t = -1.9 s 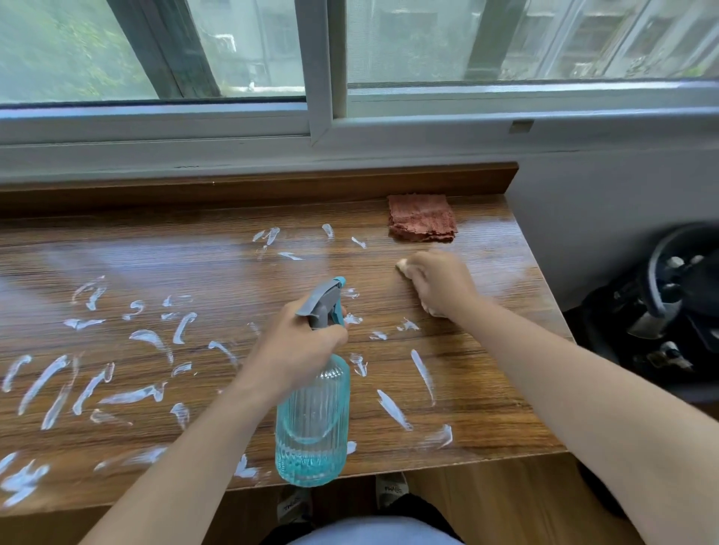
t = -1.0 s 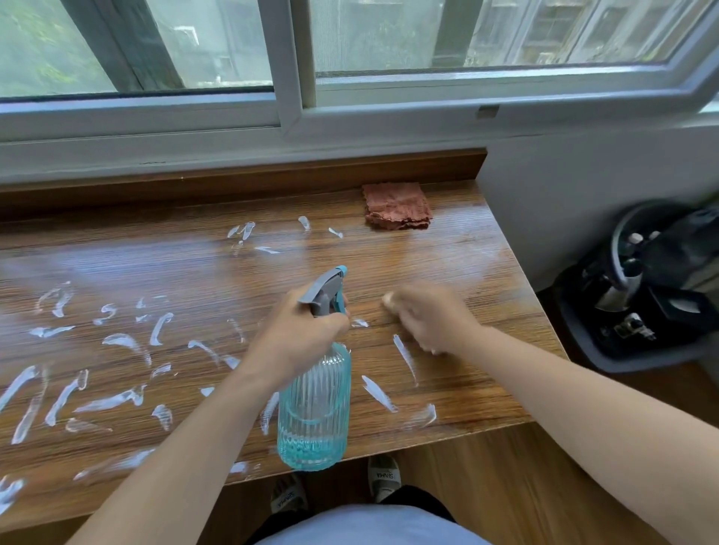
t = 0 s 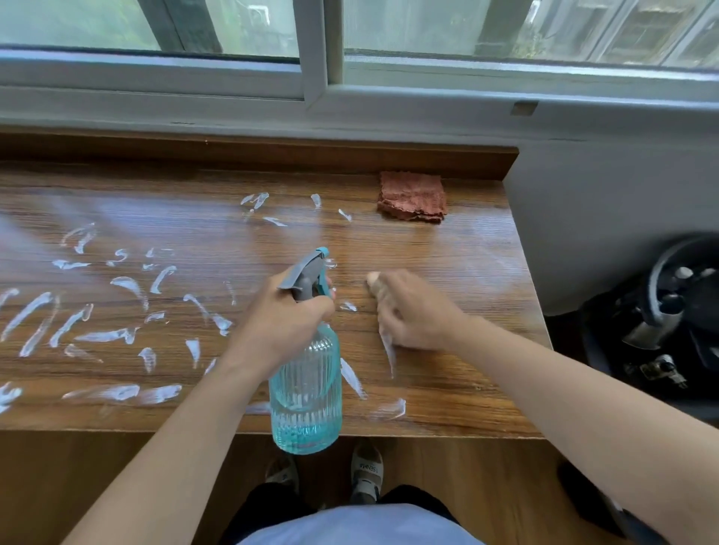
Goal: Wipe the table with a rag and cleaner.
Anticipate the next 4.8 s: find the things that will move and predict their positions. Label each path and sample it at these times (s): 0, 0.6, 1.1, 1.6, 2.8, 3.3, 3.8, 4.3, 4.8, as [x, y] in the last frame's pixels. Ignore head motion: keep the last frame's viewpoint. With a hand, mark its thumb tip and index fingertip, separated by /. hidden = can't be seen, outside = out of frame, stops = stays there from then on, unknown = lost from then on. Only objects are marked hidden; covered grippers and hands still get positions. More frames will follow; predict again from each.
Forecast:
teal spray bottle: [306, 366] [273, 400] [291, 475] [298, 513] [281, 469] [271, 460] [255, 511] [264, 524] [255, 472]
crumpled beige rag: [375, 288] [388, 336] [423, 319] [405, 291] [370, 406] [363, 395] [407, 347] [377, 389] [346, 362]
left hand: [327, 300]/[330, 291] [311, 334]/[311, 329] [327, 408]/[315, 408] [343, 445]/[338, 434] [307, 401]/[309, 389] [301, 392]/[310, 382] [302, 433]/[295, 432] [309, 440]/[301, 439] [275, 403]/[279, 394]
right hand: [383, 301]/[382, 293] [383, 337]/[398, 325] [427, 327]/[423, 295] [407, 295]/[405, 272] [366, 419]/[372, 411] [363, 415]/[363, 390] [410, 360]/[410, 335] [377, 402]/[374, 376] [351, 370]/[344, 347]

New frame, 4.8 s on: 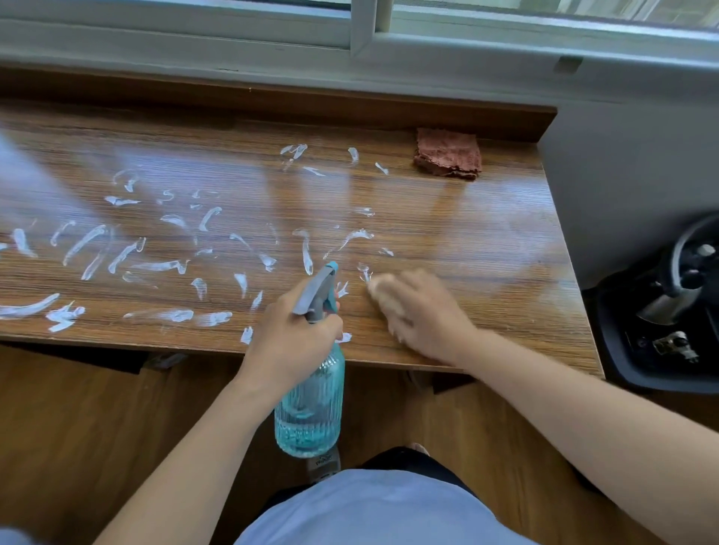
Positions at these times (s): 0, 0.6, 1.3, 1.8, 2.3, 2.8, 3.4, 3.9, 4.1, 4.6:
teal spray bottle: [312, 376] [304, 348] [302, 335] [283, 320] [301, 254] [309, 228] [302, 218] [279, 202] [280, 204] [284, 211]
crumpled beige rag: [385, 299] [396, 332] [394, 260] [390, 282] [399, 231] [418, 183] [406, 175] [364, 186] [379, 154] [376, 177]
left hand: [329, 320]/[335, 311] [311, 291]/[319, 275] [312, 282]/[324, 263] [299, 271]/[310, 254] [315, 202]/[328, 189] [336, 186]/[336, 183] [330, 184]/[326, 172] [297, 159]/[308, 149] [298, 161]/[310, 149] [303, 172]/[313, 160]
right hand: [391, 307]/[383, 286] [395, 348]/[387, 325] [403, 270]/[395, 250] [400, 294]/[385, 270] [399, 234]/[400, 219] [422, 186]/[419, 175] [414, 185]/[408, 171] [375, 197]/[363, 182] [384, 156]/[380, 150] [377, 183]/[370, 170]

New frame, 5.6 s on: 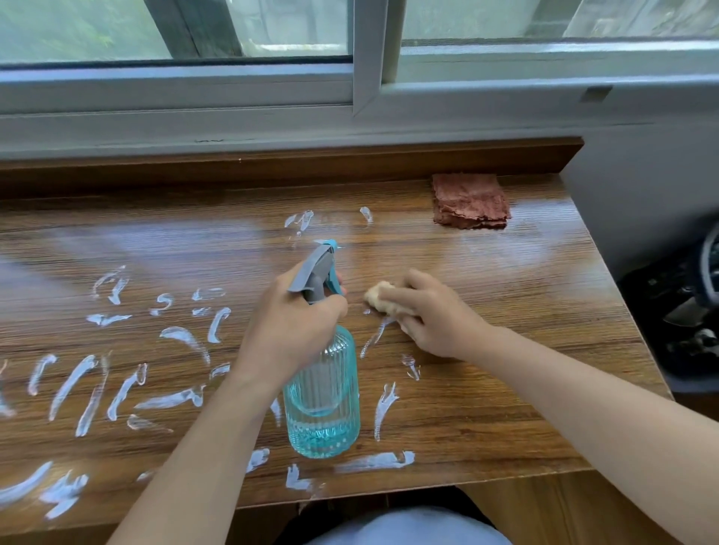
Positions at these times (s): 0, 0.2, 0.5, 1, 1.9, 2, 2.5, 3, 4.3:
teal spray bottle: [321, 366] [324, 371] [327, 381] [329, 384] [326, 390] [328, 390] [331, 405] [340, 412] [331, 409]
crumpled beige rag: [385, 300] [425, 245] [395, 319] [389, 325] [440, 281] [437, 274] [424, 250] [414, 255] [416, 250]
left hand: [334, 305]/[344, 292] [336, 305]/[346, 293] [344, 315]/[350, 304] [346, 322]/[353, 306] [343, 322]/[354, 309] [345, 324]/[356, 308] [353, 334]/[357, 328] [355, 338]/[363, 329] [347, 335]/[353, 327]
right hand: [404, 316]/[381, 297] [429, 255]/[421, 245] [410, 336]/[386, 317] [402, 343]/[381, 324] [432, 300]/[434, 268] [421, 303]/[425, 277] [430, 263]/[426, 229] [427, 271]/[416, 240] [417, 256]/[415, 243]

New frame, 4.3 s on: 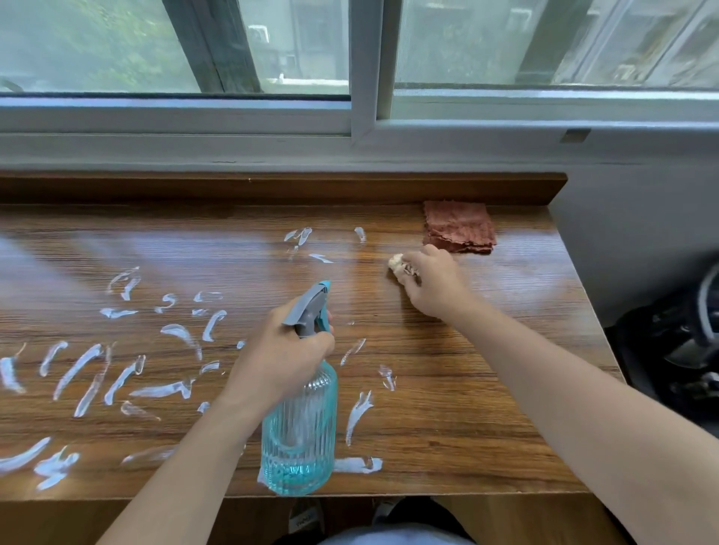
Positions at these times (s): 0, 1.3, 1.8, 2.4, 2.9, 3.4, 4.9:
teal spray bottle: [301, 405] [233, 499] [228, 477] [240, 460] [237, 493] [241, 532] [227, 486]
crumpled beige rag: [402, 269] [347, 311] [366, 313] [363, 386] [376, 398] [432, 339] [402, 348]
left hand: [323, 338]/[329, 331] [277, 420]/[265, 414] [270, 408]/[276, 393] [279, 399]/[285, 383] [301, 428]/[288, 422] [307, 462]/[295, 459] [269, 424]/[273, 408]
right hand: [403, 274]/[402, 262] [345, 316]/[341, 301] [366, 318]/[363, 308] [363, 400]/[361, 382] [377, 407]/[379, 390] [429, 339]/[434, 325] [397, 352]/[405, 338]

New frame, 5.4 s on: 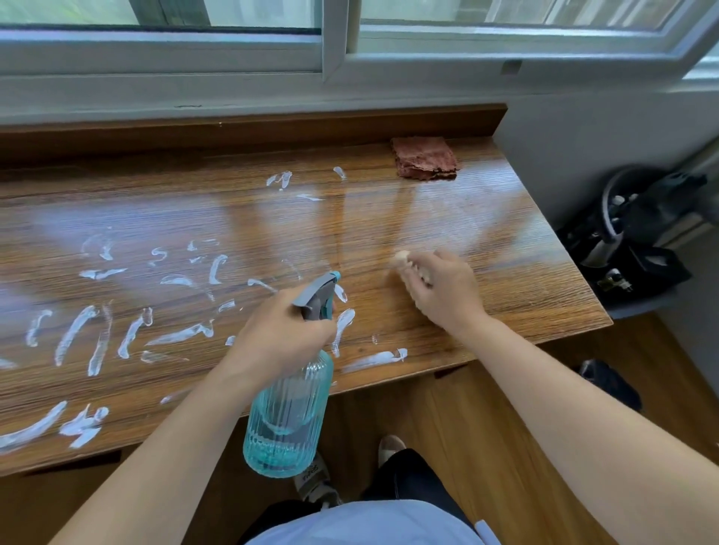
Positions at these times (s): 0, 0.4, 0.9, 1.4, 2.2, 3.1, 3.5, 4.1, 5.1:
teal spray bottle: [292, 389] [300, 428] [354, 509] [346, 491] [277, 439] [290, 434] [292, 428] [295, 416] [280, 417]
crumpled beige rag: [408, 265] [391, 305] [414, 288] [427, 282] [358, 373] [423, 297] [425, 296] [401, 296] [405, 321]
left hand: [321, 328]/[312, 323] [327, 360]/[314, 358] [370, 423]/[370, 416] [376, 415]/[381, 407] [296, 373]/[311, 354] [307, 366]/[323, 349] [308, 357]/[323, 346] [308, 350]/[323, 337] [297, 352]/[310, 340]
right hand: [406, 269]/[408, 259] [392, 311]/[391, 298] [417, 293]/[416, 281] [428, 286]/[429, 275] [355, 384]/[359, 376] [418, 306]/[427, 271] [425, 271]/[432, 280] [400, 312]/[407, 306] [405, 335]/[405, 321]

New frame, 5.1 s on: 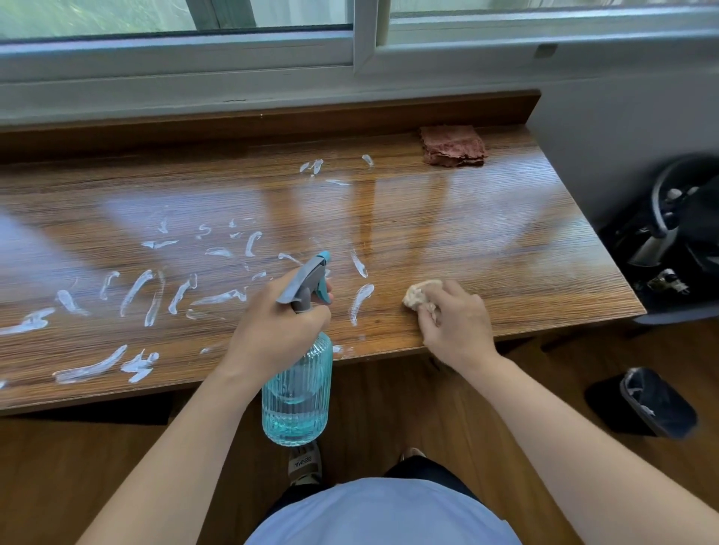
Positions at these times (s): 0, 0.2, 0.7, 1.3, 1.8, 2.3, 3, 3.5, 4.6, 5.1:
teal spray bottle: [298, 364] [298, 363] [278, 347] [283, 240] [279, 200] [266, 166] [252, 147] stops
crumpled beige rag: [421, 297] [375, 343] [364, 327] [403, 203] [398, 156] [386, 143] [373, 149] [372, 147] [322, 169] [322, 154]
left hand: [315, 309]/[327, 299] [317, 309]/[328, 296] [296, 294]/[307, 279] [303, 201]/[298, 199] [317, 166]/[311, 163] [278, 132]/[287, 123] [257, 114]/[263, 102] [255, 114]/[262, 102] [260, 113]/[263, 104] [254, 113]/[257, 103]
right hand: [421, 310]/[422, 297] [382, 357]/[373, 348] [370, 337]/[363, 333] [399, 198]/[396, 202] [399, 154]/[401, 150] [383, 136]/[390, 138] [375, 150]/[381, 153] [372, 143]/[377, 146] [328, 172]/[333, 175] [323, 152]/[325, 156]

